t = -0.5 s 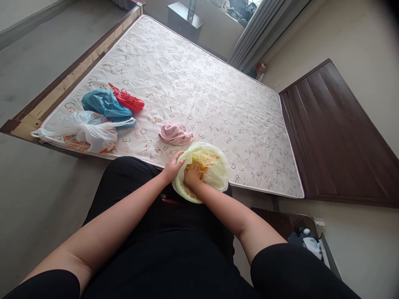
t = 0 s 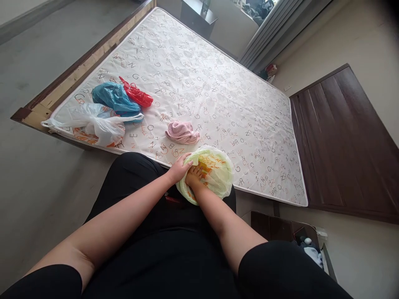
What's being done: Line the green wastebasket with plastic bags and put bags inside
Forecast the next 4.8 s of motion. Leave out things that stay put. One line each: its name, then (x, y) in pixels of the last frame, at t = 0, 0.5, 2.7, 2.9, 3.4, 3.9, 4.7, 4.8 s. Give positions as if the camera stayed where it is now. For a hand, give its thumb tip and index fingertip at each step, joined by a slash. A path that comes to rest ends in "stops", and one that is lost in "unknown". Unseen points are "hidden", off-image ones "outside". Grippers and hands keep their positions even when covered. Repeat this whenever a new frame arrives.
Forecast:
green plastic wastebasket: (204, 175) (205, 174) (209, 166) (204, 162) (194, 156) (195, 158) (199, 159) (199, 159)
white plastic bag with orange print: (206, 172) (207, 172) (209, 166) (205, 161) (194, 156) (195, 157) (201, 159) (201, 159)
left hand: (192, 161)/(192, 154) (194, 163)/(193, 154) (178, 161)/(175, 149) (180, 165)/(177, 155) (157, 152)/(154, 144) (159, 151)/(165, 148) (162, 152)/(169, 150) (162, 152)/(169, 151)

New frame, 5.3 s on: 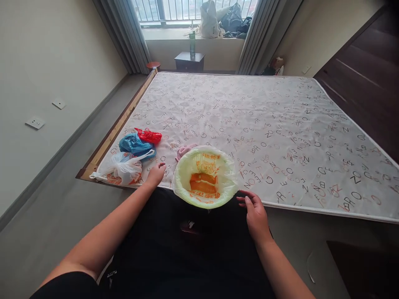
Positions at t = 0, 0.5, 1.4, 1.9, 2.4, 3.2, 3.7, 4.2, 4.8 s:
red plastic bag: (149, 136) (149, 136) (161, 143) (215, 266) (218, 233) (203, 212) stops
left hand: (166, 166)/(166, 164) (161, 149)/(159, 148) (145, 158)/(147, 156) (198, 227)/(203, 222) (193, 212)/(196, 200) (177, 197)/(177, 195) (179, 193)/(179, 196) (175, 191)/(176, 193) (162, 178)/(165, 178)
right hand: (246, 196)/(243, 192) (242, 192)/(237, 192) (246, 196)/(240, 194) (208, 227)/(204, 219) (235, 204)/(216, 199) (231, 202)/(220, 197) (236, 200)/(230, 199) (241, 194)/(238, 192) (225, 187)/(227, 184)

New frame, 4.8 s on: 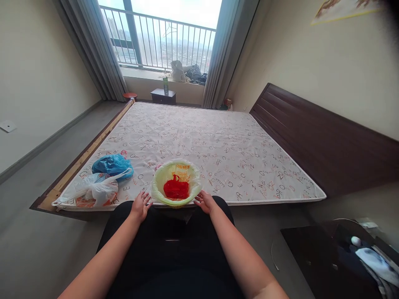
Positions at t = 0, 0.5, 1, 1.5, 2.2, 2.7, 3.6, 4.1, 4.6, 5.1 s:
white plastic bag with orange print: (178, 180) (176, 181) (178, 180) (177, 178) (179, 184) (180, 189) (177, 193) (174, 204) (173, 209) (171, 212)
left hand: (142, 192)/(146, 191) (150, 189)/(152, 189) (161, 197)/(159, 192) (154, 189)/(156, 190) (162, 198)/(159, 196) (167, 202)/(165, 198) (148, 190)/(158, 189) (150, 190)/(153, 192) (149, 186)/(158, 187) (155, 185)/(154, 184)
right hand: (197, 192)/(199, 190) (200, 190)/(201, 192) (194, 197)/(194, 198) (192, 194)/(193, 196) (198, 204)/(200, 202) (189, 207)/(194, 214) unknown

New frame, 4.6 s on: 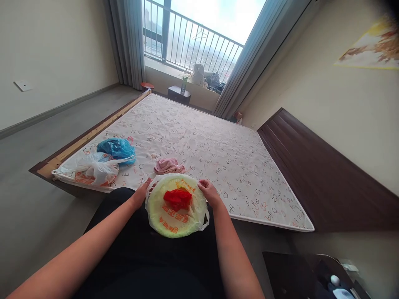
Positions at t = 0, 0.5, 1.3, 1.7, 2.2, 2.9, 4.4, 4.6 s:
white plastic bag with orange print: (177, 205) (173, 207) (180, 181) (184, 180) (182, 180) (182, 181) (192, 181) (191, 183)
red plastic bag: (178, 199) (178, 199) (178, 199) (178, 199) (178, 199) (178, 199) (192, 180) (195, 181)
left hand: (152, 177)/(159, 180) (158, 177)/(156, 176) (145, 170)/(152, 169) (163, 182)/(164, 180) (169, 190)/(168, 189) (163, 188)/(159, 188) unknown
right hand: (197, 184)/(198, 185) (193, 190)/(191, 185) (207, 176)/(208, 173) (205, 196)/(204, 196) (187, 209)/(189, 203) (197, 206)/(193, 210) (236, 184)/(237, 178) (211, 183)/(210, 172)

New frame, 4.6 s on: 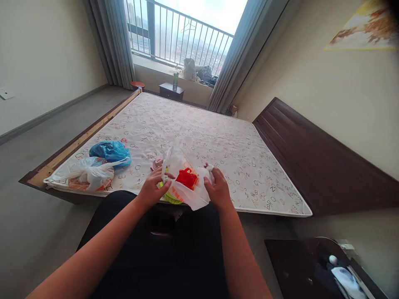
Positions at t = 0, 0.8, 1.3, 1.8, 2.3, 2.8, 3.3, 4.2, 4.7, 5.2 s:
white plastic bag with orange print: (186, 180) (184, 186) (183, 186) (177, 182) (176, 189) (183, 196) (183, 190) (186, 186) (181, 187) (182, 183)
red plastic bag: (186, 178) (185, 189) hidden hidden hidden hidden (181, 191) hidden hidden hidden
left hand: (170, 181)/(174, 180) (179, 192)/(179, 177) (185, 195)/(187, 185) (167, 176)/(172, 187) (167, 182)/(175, 184) (182, 187)/(176, 197) (166, 174)/(166, 181) (165, 175)/(164, 182) (176, 180)/(175, 179) (182, 192)/(184, 184)
right hand: (207, 178)/(205, 167) (191, 180)/(192, 184) (183, 188)/(178, 187) (164, 207)/(169, 179) (180, 190)/(177, 188) (182, 196)/(181, 186) (211, 174)/(214, 164) (210, 173)/(211, 174) (188, 181)/(190, 176) (180, 192)/(175, 188)

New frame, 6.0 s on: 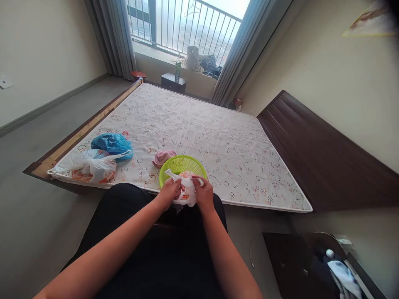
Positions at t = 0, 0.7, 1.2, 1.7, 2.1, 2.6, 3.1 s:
white plastic bag with orange print: (186, 188) (181, 186) (184, 196) (184, 195) (185, 193) (188, 186) (187, 180)
left hand: (184, 178)/(182, 183) (180, 180)/(176, 183) (185, 190)/(187, 190) (185, 195)/(186, 192) (186, 196)/(186, 193) (175, 190)/(180, 189) (155, 182)/(153, 187)
right hand: (193, 179)/(192, 177) (180, 191)/(177, 193) (186, 189)/(186, 184) (187, 189)/(186, 181) (194, 188)/(192, 178) (209, 176)/(212, 175) unknown

